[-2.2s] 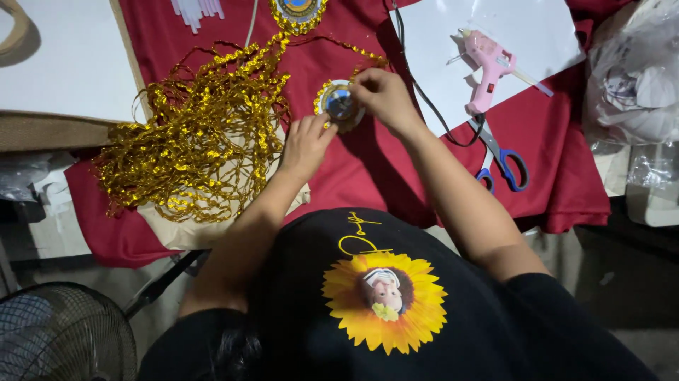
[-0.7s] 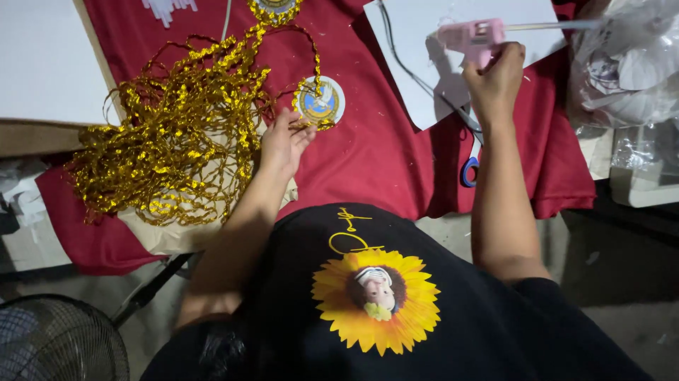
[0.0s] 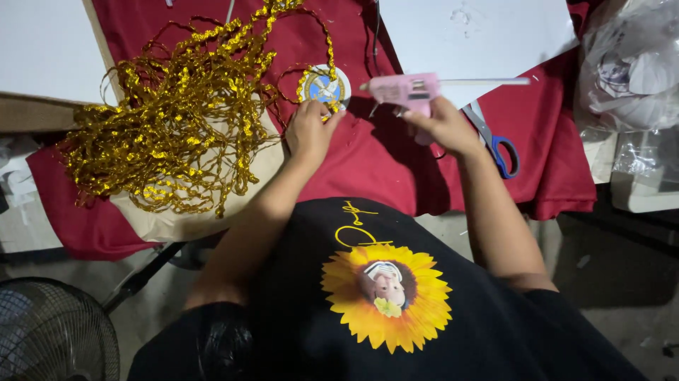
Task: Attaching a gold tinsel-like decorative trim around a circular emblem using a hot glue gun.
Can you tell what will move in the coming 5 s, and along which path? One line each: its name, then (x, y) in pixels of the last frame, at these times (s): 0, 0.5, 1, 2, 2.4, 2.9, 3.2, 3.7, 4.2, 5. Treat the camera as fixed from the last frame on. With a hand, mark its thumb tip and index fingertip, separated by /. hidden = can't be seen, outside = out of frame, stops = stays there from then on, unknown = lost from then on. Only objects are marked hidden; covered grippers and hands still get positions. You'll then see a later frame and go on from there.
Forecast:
pink hot glue gun: (407, 93) (379, 105) (375, 104) (377, 101) (379, 97) (375, 101) (372, 102) (373, 101) (377, 97) (378, 96)
right hand: (409, 112)/(407, 108) (383, 114)/(388, 131) (378, 113)/(383, 120) (380, 109)/(388, 124) (383, 104)/(391, 121) (379, 108)/(389, 123) (377, 109)/(387, 119) (377, 109)/(386, 118) (382, 104)/(393, 119) (383, 103)/(393, 120)

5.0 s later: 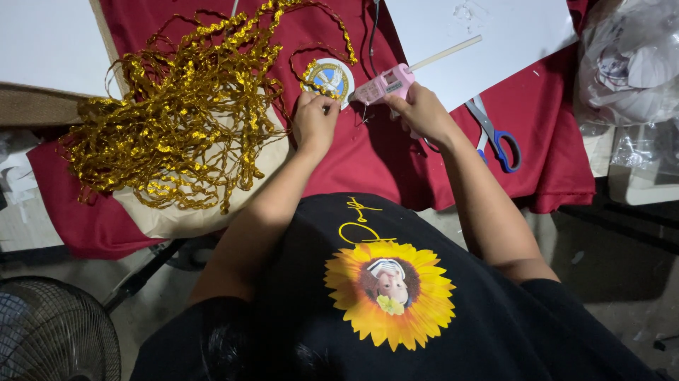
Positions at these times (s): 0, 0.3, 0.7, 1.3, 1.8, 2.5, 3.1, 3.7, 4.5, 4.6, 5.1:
pink hot glue gun: (386, 87) (386, 87) (387, 86) (388, 85) (388, 85) (387, 85) (418, 81) (455, 72) (438, 89) (434, 94) (424, 93)
round blue and white emblem: (329, 81) (329, 81) (329, 81) (329, 82) (330, 82) (328, 83) (331, 83) (346, 84) (346, 84) (346, 84) (340, 85)
gold sequin trim strand: (315, 88) (315, 88) (315, 88) (315, 88) (316, 88) (315, 88) (318, 89) (339, 92) (339, 92) (339, 92) (329, 96)
left hand: (337, 103)/(332, 107) (338, 103)/(332, 107) (338, 103)/(332, 106) (338, 103)/(332, 107) (337, 102)/(332, 106) (337, 103)/(332, 106) (339, 102)/(333, 105) (500, 137)/(521, 113) (466, 136)/(479, 118) (429, 132)/(437, 122) (345, 101)/(343, 113)
right hand: (387, 96)/(397, 113) (387, 96)/(398, 115) (387, 96)/(399, 115) (388, 96)/(399, 113) (388, 94)/(399, 114) (387, 96)/(401, 114) (420, 94)/(411, 97) (444, 114)/(449, 100) (437, 116)/(435, 103) (438, 111)/(434, 110) (430, 100)/(420, 107)

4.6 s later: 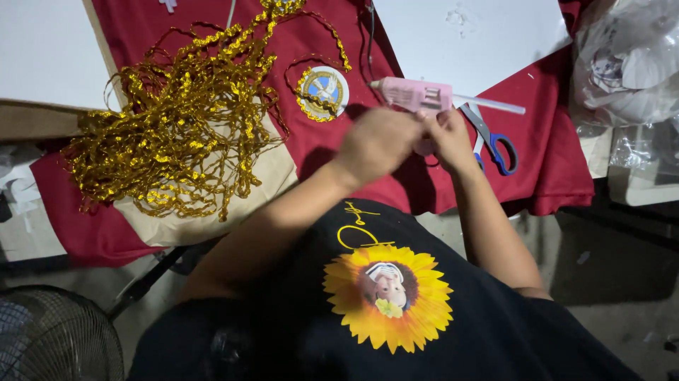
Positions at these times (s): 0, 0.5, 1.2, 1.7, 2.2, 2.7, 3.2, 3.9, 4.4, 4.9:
pink hot glue gun: (417, 97) (406, 97) (383, 98) (380, 96) (381, 95) (383, 93) (383, 92) (384, 91) (484, 64) (477, 68)
left hand: (406, 135)/(413, 125) (332, 106)/(332, 118) (333, 104)/(331, 108) (332, 103)/(331, 108) (332, 104)/(331, 107) (332, 105)/(332, 108) (332, 105)/(332, 109) stops
right hand: (422, 114)/(419, 113) (411, 104)/(403, 111) (383, 107)/(388, 105) (381, 107)/(387, 105) (381, 106)/(388, 105) (383, 103)/(391, 103) (384, 103)/(392, 101) (386, 100)/(394, 98) (489, 67)/(474, 76) (328, 119)/(336, 98)

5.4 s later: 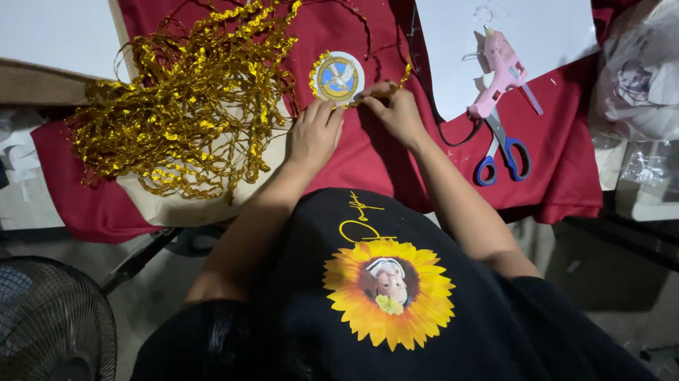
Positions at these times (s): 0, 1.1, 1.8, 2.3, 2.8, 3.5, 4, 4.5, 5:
gold sequin trim strand: (366, 99) (369, 89) stops
left hand: (341, 122)/(340, 108) (340, 125)/(351, 102) (343, 123)/(352, 99) (345, 120)/(354, 96) (346, 123)/(353, 99) (342, 129)/(344, 107) stops
right hand: (367, 99)/(368, 94) (369, 93)/(369, 88) (366, 90)/(369, 85) (369, 89)/(380, 75) (369, 117)/(363, 94) (369, 119)/(360, 98) (369, 122)/(359, 101) (366, 125)/(353, 103) (373, 126)/(364, 98)

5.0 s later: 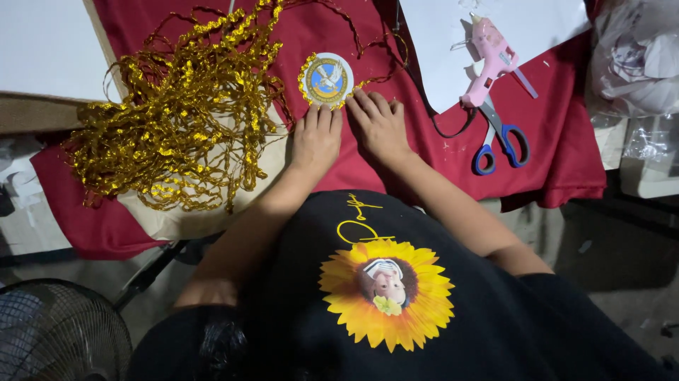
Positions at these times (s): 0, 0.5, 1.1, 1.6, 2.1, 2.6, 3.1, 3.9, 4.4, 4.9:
round blue and white emblem: (327, 79) (329, 82) (334, 81) (328, 77) (328, 77) (328, 77) (328, 77) (333, 62) (327, 24) (326, 70)
gold sequin trim strand: (358, 88) (362, 88) (364, 90) (365, 86) (362, 82) (362, 82) (362, 82) (378, 78) (371, 39) (379, 78)
left hand: (335, 128)/(334, 107) (338, 129)/(339, 105) (333, 114)/(326, 111) (325, 91)/(345, 94) (374, 145)/(374, 142) (328, 125)/(339, 132) (314, 95)/(312, 98) (314, 48)/(310, 41) (304, 8)/outside (315, 46)/(316, 32)
right hand: (362, 124)/(351, 96) (367, 108)/(375, 104) (358, 125)/(360, 116) (379, 96)/(371, 92) (411, 89)/(405, 107) (348, 132)/(345, 126) (391, 98)/(398, 108) (410, 63)/(414, 45) (332, 143)/(327, 115) (399, 76)/(394, 65)

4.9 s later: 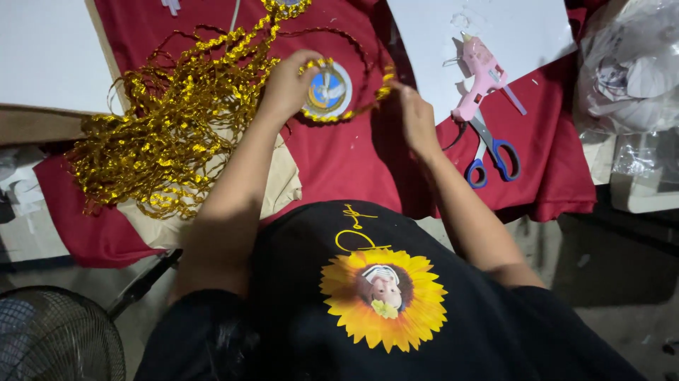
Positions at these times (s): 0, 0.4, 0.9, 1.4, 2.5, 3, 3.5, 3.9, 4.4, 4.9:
pink hot glue gun: (482, 73) (482, 73) (482, 73) (482, 73) (482, 73) (485, 72) (515, 65) (508, 70) (376, 128) (369, 127)
gold sequin trim strand: (377, 97) (372, 110) (303, 88) (329, 81) (269, 95) (298, 108) (295, 111) (299, 109) stops
left hand: (316, 68)/(317, 56) (324, 101)/(323, 84) (334, 119)/(329, 112) (316, 106)/(310, 108) (313, 113)/(310, 106) (308, 105)/(318, 113) (307, 107)/(317, 113) (312, 106)/(311, 114) (320, 115)/(317, 116) (320, 115)/(317, 116)
right hand: (396, 96)/(391, 85) (383, 98)/(383, 81) (310, 79)/(300, 59) (351, 82)/(358, 71) (266, 93)/(251, 81) (479, 86)/(489, 93) (497, 85)/(511, 77) (488, 81)/(496, 73) (386, 131)/(385, 140) (377, 129)/(380, 136)

